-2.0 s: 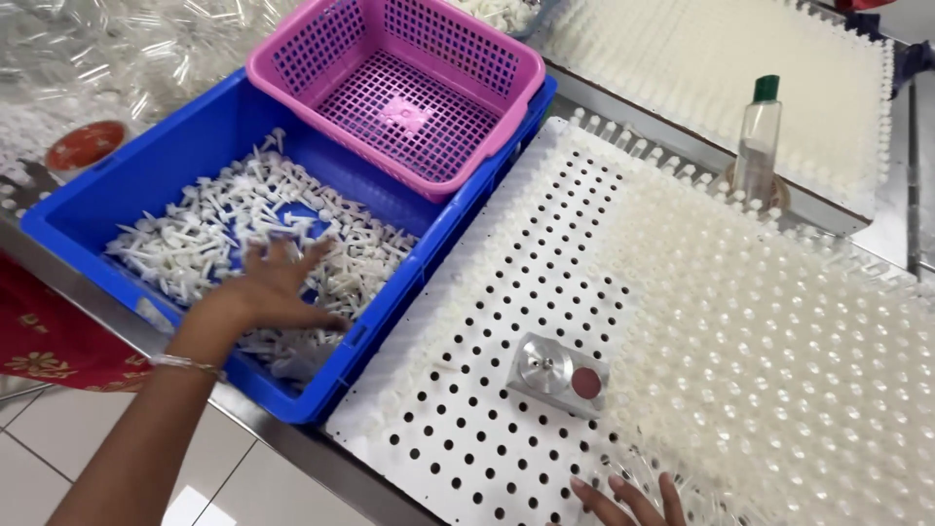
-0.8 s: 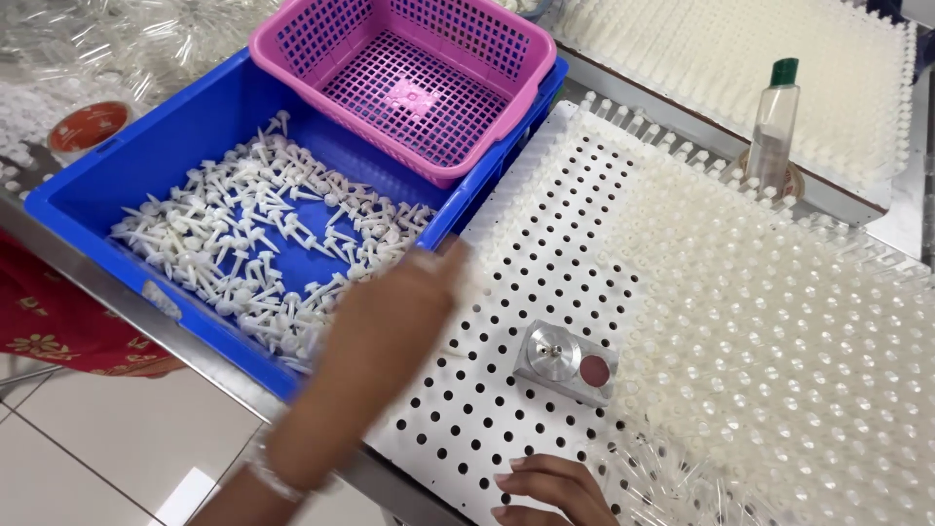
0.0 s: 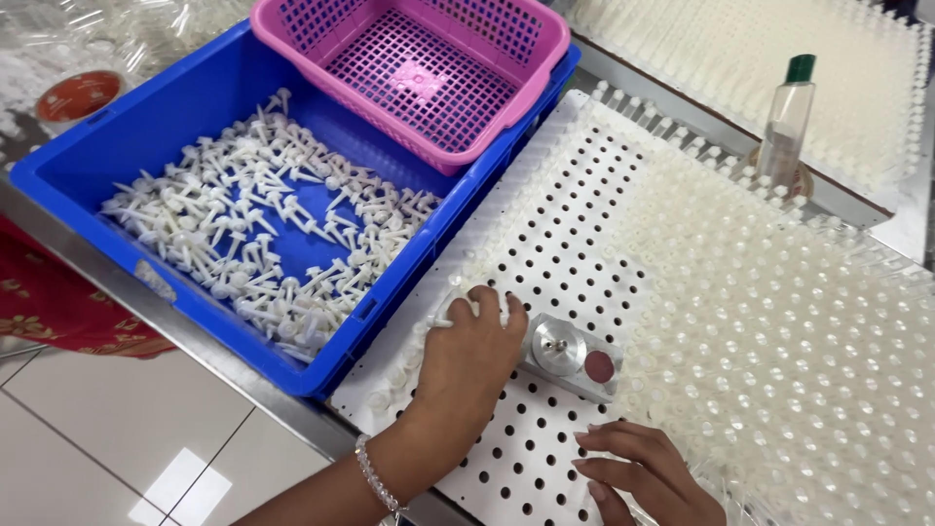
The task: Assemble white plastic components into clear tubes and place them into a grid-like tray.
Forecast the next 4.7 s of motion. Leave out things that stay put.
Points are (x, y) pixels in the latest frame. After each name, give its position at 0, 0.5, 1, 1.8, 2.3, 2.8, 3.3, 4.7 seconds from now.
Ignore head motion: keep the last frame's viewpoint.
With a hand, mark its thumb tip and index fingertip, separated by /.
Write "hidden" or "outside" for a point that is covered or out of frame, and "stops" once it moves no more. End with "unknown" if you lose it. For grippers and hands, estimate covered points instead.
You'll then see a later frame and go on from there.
handful of white plastic pins: (467, 310) (458, 328) (448, 346) (448, 346) hidden hidden hidden hidden
handful of white plastic pins: hidden hidden (276, 196) (316, 257) (494, 313) (422, 311) hidden hidden
left hand: (472, 366)/(499, 298) (461, 341)/(503, 281) (338, 236)/(303, 185) (320, 277)/(309, 247) (499, 337)/(484, 297) (460, 345)/(462, 301) (468, 365)/(497, 281) (554, 429)/(566, 420)
right hand: (588, 474)/(582, 465) (598, 465)/(590, 458) (605, 470)/(599, 464) (470, 459)/(454, 441) (491, 462)/(495, 432) (617, 451)/(605, 427) (619, 456)/(586, 421) (615, 386)/(615, 347)

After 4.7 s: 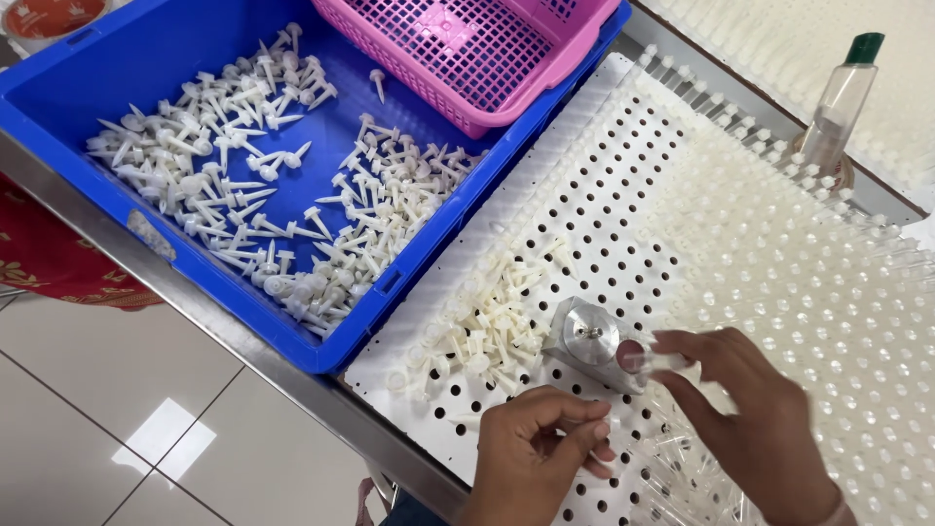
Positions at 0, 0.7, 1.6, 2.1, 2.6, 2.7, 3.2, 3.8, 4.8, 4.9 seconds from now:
clear tube: (657, 361) (683, 418) (713, 241) hidden hidden hidden hidden hidden hidden hidden
white plastic pin: (602, 428) (645, 421) (716, 235) hidden hidden hidden hidden hidden hidden hidden
clear tube: hidden hidden hidden hidden hidden (640, 453) (652, 348) (667, 390) (738, 259) (732, 254)
white plastic pin: hidden hidden hidden hidden hidden hidden hidden (625, 395) (730, 255) (736, 248)
left hand: (596, 425)/(609, 417) (629, 416)/(641, 412) (482, 433)/(494, 390) (519, 427)/(539, 385) (524, 426)/(538, 386) (519, 436)/(531, 401) (557, 447)/(578, 411) (609, 393)/(619, 386) (574, 387)/(585, 342) (536, 395)/(548, 352)
right hand: (663, 385)/(668, 344) (706, 421)/(703, 399) (689, 243)/(702, 232) (674, 371)/(674, 351) (603, 487)/(604, 460) (624, 465)/(618, 437) (663, 361)/(652, 332) (679, 402)/(672, 372) (725, 266)/(737, 259) (720, 254)/(734, 245)

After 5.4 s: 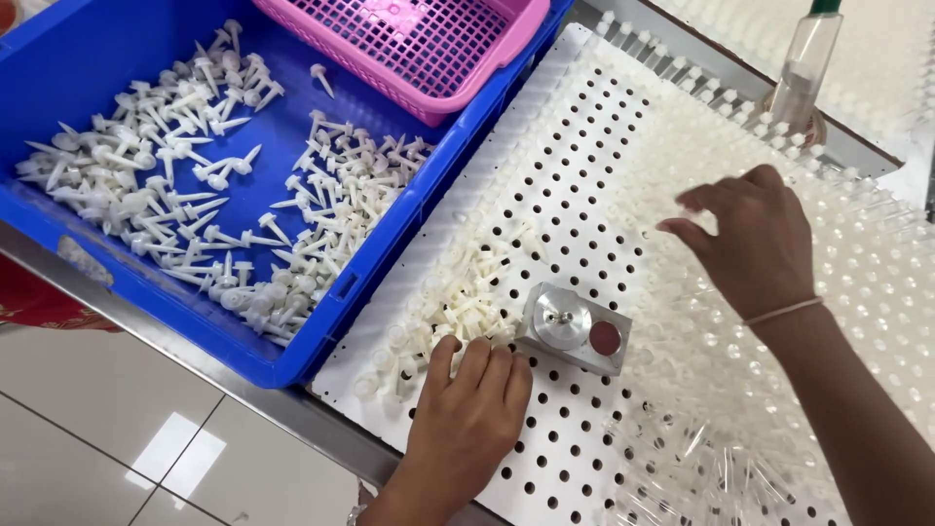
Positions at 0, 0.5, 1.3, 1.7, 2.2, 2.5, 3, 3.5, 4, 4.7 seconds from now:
clear tube: hidden hidden (615, 334) (644, 381) (630, 381) (673, 219) hidden hidden hidden hidden
white plastic pin: hidden hidden (571, 390) (602, 389) (600, 388) (676, 213) hidden hidden hidden hidden
clear tube: hidden hidden hidden hidden hidden hidden hidden hidden (675, 357) (632, 352)
white plastic pin: hidden hidden hidden hidden hidden hidden hidden hidden (573, 415) (585, 394)
left hand: (503, 398)/(515, 354) (529, 411)/(542, 380) (562, 399)/(570, 382) (586, 389)/(597, 383) (559, 411)/(579, 374) (528, 392)/(532, 350) (523, 395)/(532, 359) (552, 403)/(561, 374) (558, 429)/(570, 393) (574, 398)/(582, 382)
right hand: (662, 226)/(685, 207) (616, 460)/(621, 434) (633, 352)/(621, 324) (669, 389)/(661, 360) (653, 382)/(649, 363) (660, 223)/(665, 208) (660, 299)/(660, 275) (666, 481)/(645, 431) (661, 376)/(658, 344) (647, 372)/(644, 338)

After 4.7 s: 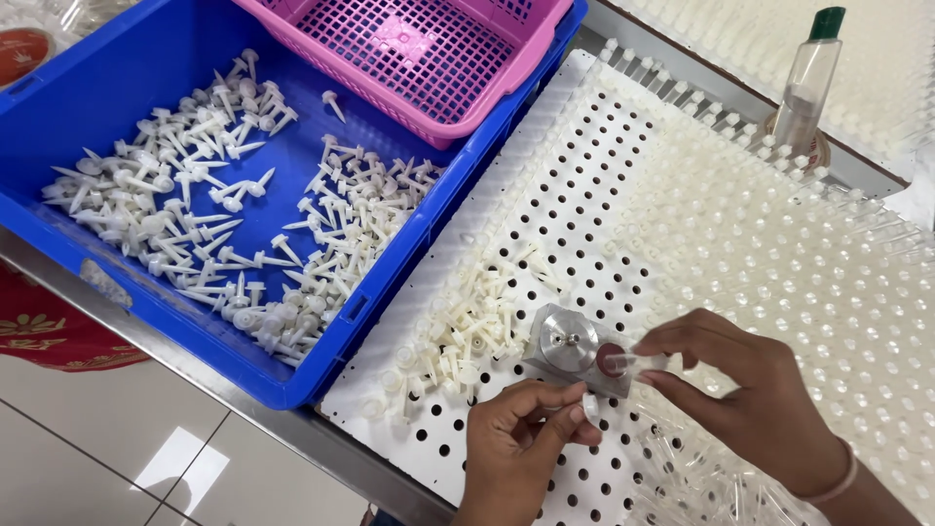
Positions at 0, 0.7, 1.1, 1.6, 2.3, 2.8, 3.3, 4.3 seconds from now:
clear tube: (636, 362) (657, 390) (684, 283) hidden hidden hidden hidden hidden
white plastic pin: (589, 405) (615, 392) (664, 281) hidden hidden hidden hidden hidden
clear tube: hidden hidden hidden hidden (663, 393) (649, 345) (620, 357) (648, 393)
white plastic pin: hidden hidden hidden hidden (571, 350) (577, 398) (578, 396) (617, 397)
left hand: (579, 409)/(586, 392) (599, 395)/(608, 387) (564, 390)/(584, 341) (558, 279)/(564, 284) (556, 361)/(579, 328) (566, 406)/(578, 383) (570, 400)/(578, 383) (591, 403)/(597, 384)
right hand: (650, 383)/(647, 349) (668, 407)/(661, 379) (677, 303)/(681, 285) (673, 327)/(685, 307) (660, 421)/(648, 388) (671, 373)/(655, 330) (628, 373)/(611, 346) (665, 397)/(659, 377)

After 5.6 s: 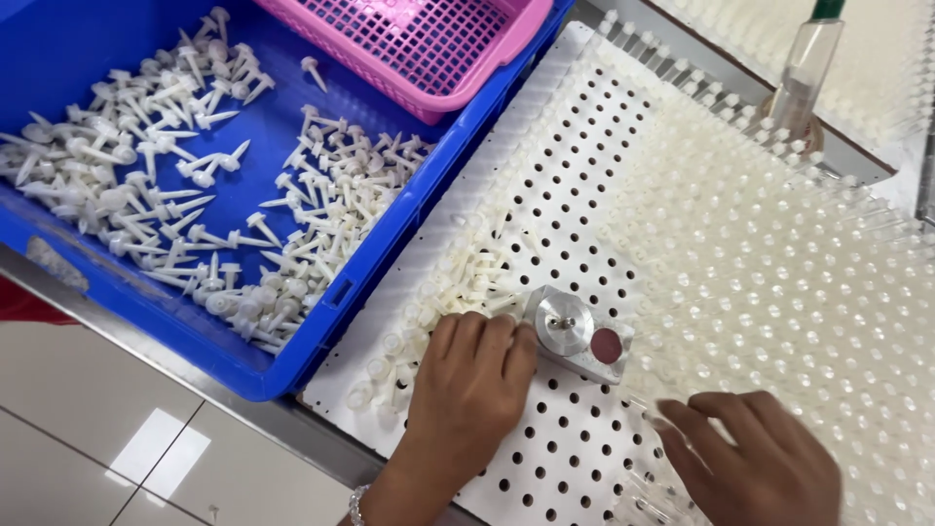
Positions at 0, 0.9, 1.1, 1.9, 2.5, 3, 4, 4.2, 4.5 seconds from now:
clear tube: (647, 411) (627, 345) (630, 346) (657, 388) hidden hidden hidden hidden hidden
white plastic pin: hidden hidden (573, 397) (621, 394) hidden hidden hidden hidden hidden
clear tube: hidden hidden hidden hidden hidden hidden (641, 364) (643, 374) (665, 386)
white plastic pin: hidden hidden hidden hidden hidden (566, 315) (579, 379) (601, 385) (622, 388)
left hand: (513, 360)/(522, 327) (573, 409)/(559, 382) (559, 416)/(573, 376) (592, 407)/(604, 391) (512, 312)/(522, 307) (561, 332)/(578, 296) (564, 385)/(573, 371) (583, 389)/(593, 380) (607, 394)/(611, 387)
right hand: (669, 422)/(672, 404) (638, 360)/(625, 332) (633, 363)/(623, 329) (672, 387)/(664, 374) (624, 264)/(639, 229) (644, 435)/(643, 401) (646, 385)/(643, 349) (657, 390)/(651, 360) (676, 403)/(668, 375)

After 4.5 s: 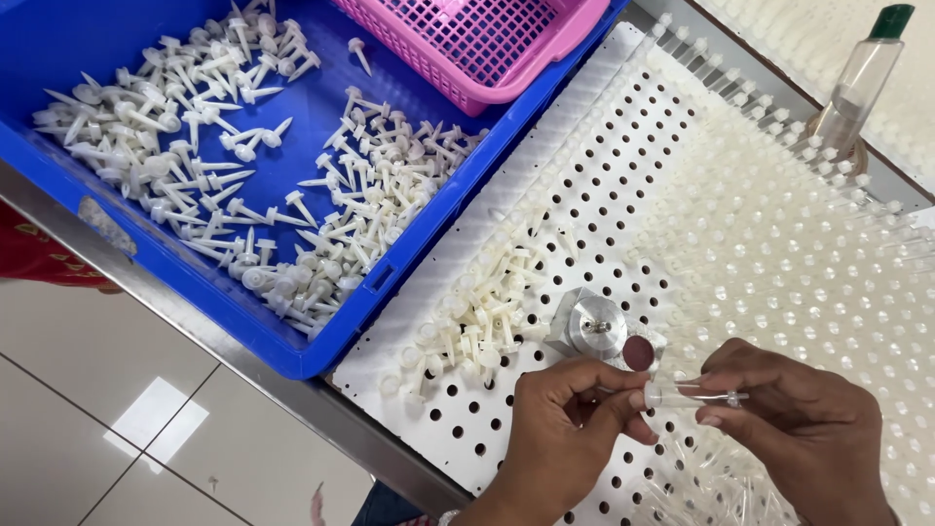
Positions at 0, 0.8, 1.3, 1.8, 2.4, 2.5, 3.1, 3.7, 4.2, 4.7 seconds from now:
metal block with red disc: (606, 338) (606, 338) (604, 346) (585, 358) stops
clear tube: (698, 396) (691, 272) hidden hidden hidden hidden hidden hidden hidden hidden
white plastic pin: (653, 394) (694, 265) hidden hidden hidden hidden hidden hidden hidden hidden
clear tube: hidden hidden hidden hidden (688, 444) (706, 416) (634, 382) (668, 396) (699, 409) (694, 412)
white plastic pin: hidden hidden hidden hidden hidden hidden (581, 400) (609, 405) (650, 414) (649, 414)
left hand: (639, 398)/(644, 393) (520, 368)/(532, 345) (543, 343)/(556, 307) (555, 340)/(569, 301) (555, 385)/(584, 330) (559, 395)/(585, 344) (569, 407)/(583, 386) (592, 407)/(601, 397) (633, 417)/(644, 406) (638, 414)/(645, 415)
right hand: (706, 414)/(700, 385) (674, 282)/(689, 256) (604, 395)/(642, 319) (677, 417)/(708, 347) (674, 457)/(686, 434) (695, 440)/(698, 413) (644, 400)/(651, 368) (689, 412)/(691, 395) (716, 416)/(710, 395) (709, 415)/(707, 391)

